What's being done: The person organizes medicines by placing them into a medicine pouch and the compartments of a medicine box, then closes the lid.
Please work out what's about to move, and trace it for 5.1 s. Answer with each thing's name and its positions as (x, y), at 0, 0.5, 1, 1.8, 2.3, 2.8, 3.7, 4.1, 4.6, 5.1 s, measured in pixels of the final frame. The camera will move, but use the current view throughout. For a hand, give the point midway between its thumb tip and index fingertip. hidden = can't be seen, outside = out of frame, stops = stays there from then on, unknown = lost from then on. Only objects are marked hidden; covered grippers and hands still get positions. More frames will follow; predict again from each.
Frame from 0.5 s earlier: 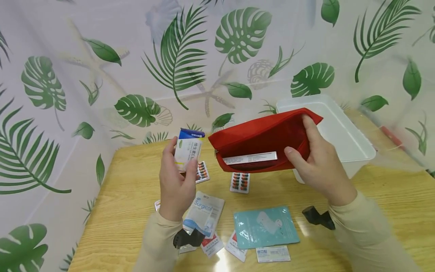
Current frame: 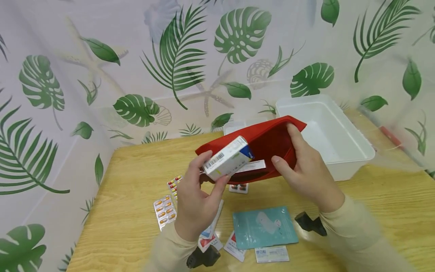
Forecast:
red zippered pouch: (257, 150) (244, 151) (233, 157) (224, 165) (248, 153) (263, 136) (266, 135) (264, 137) stops
green, red and white medicine box: (250, 167) hidden hidden hidden (229, 173) (243, 151) (247, 151) (245, 155) stops
small blue and white medicine box: (228, 159) (247, 165) (250, 168) (246, 171) (272, 157) (284, 148) (288, 146) (284, 148) stops
white and blue surgical packet: (213, 223) (213, 223) (213, 223) (213, 223) (213, 223) (213, 223) (207, 215) (207, 217) (207, 222) (211, 206)
left hand: (228, 163) (240, 166) (243, 166) (248, 176) (198, 160) (203, 158) (216, 198) (220, 204) (221, 192) (214, 184)
right hand: (280, 141) (276, 145) (262, 154) (252, 161) (283, 138) (297, 127) (300, 124) (297, 126) stops

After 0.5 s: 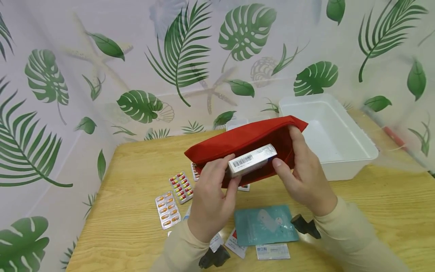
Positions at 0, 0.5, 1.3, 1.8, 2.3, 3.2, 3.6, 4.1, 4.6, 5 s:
red zippered pouch: (247, 148) (237, 154) (227, 162) (252, 150) (267, 133) (270, 132) (268, 134) stops
green, red and white medicine box: hidden hidden hidden (233, 169) (246, 148) (251, 148) (249, 152) stops
small blue and white medicine box: (252, 160) (254, 163) (251, 167) (277, 153) (289, 144) (293, 142) (289, 145) stops
white and blue surgical packet: (188, 215) (188, 215) (188, 215) (188, 215) (188, 215) (209, 211) (209, 214) (209, 218) (214, 201) (218, 182)
left hand: (243, 163) (246, 163) (251, 173) (202, 156) (206, 155) (218, 196) (222, 201) (223, 190) (217, 181) (212, 174)
right hand: (280, 143) (266, 151) (256, 158) (287, 135) (301, 124) (305, 122) (302, 123) stops

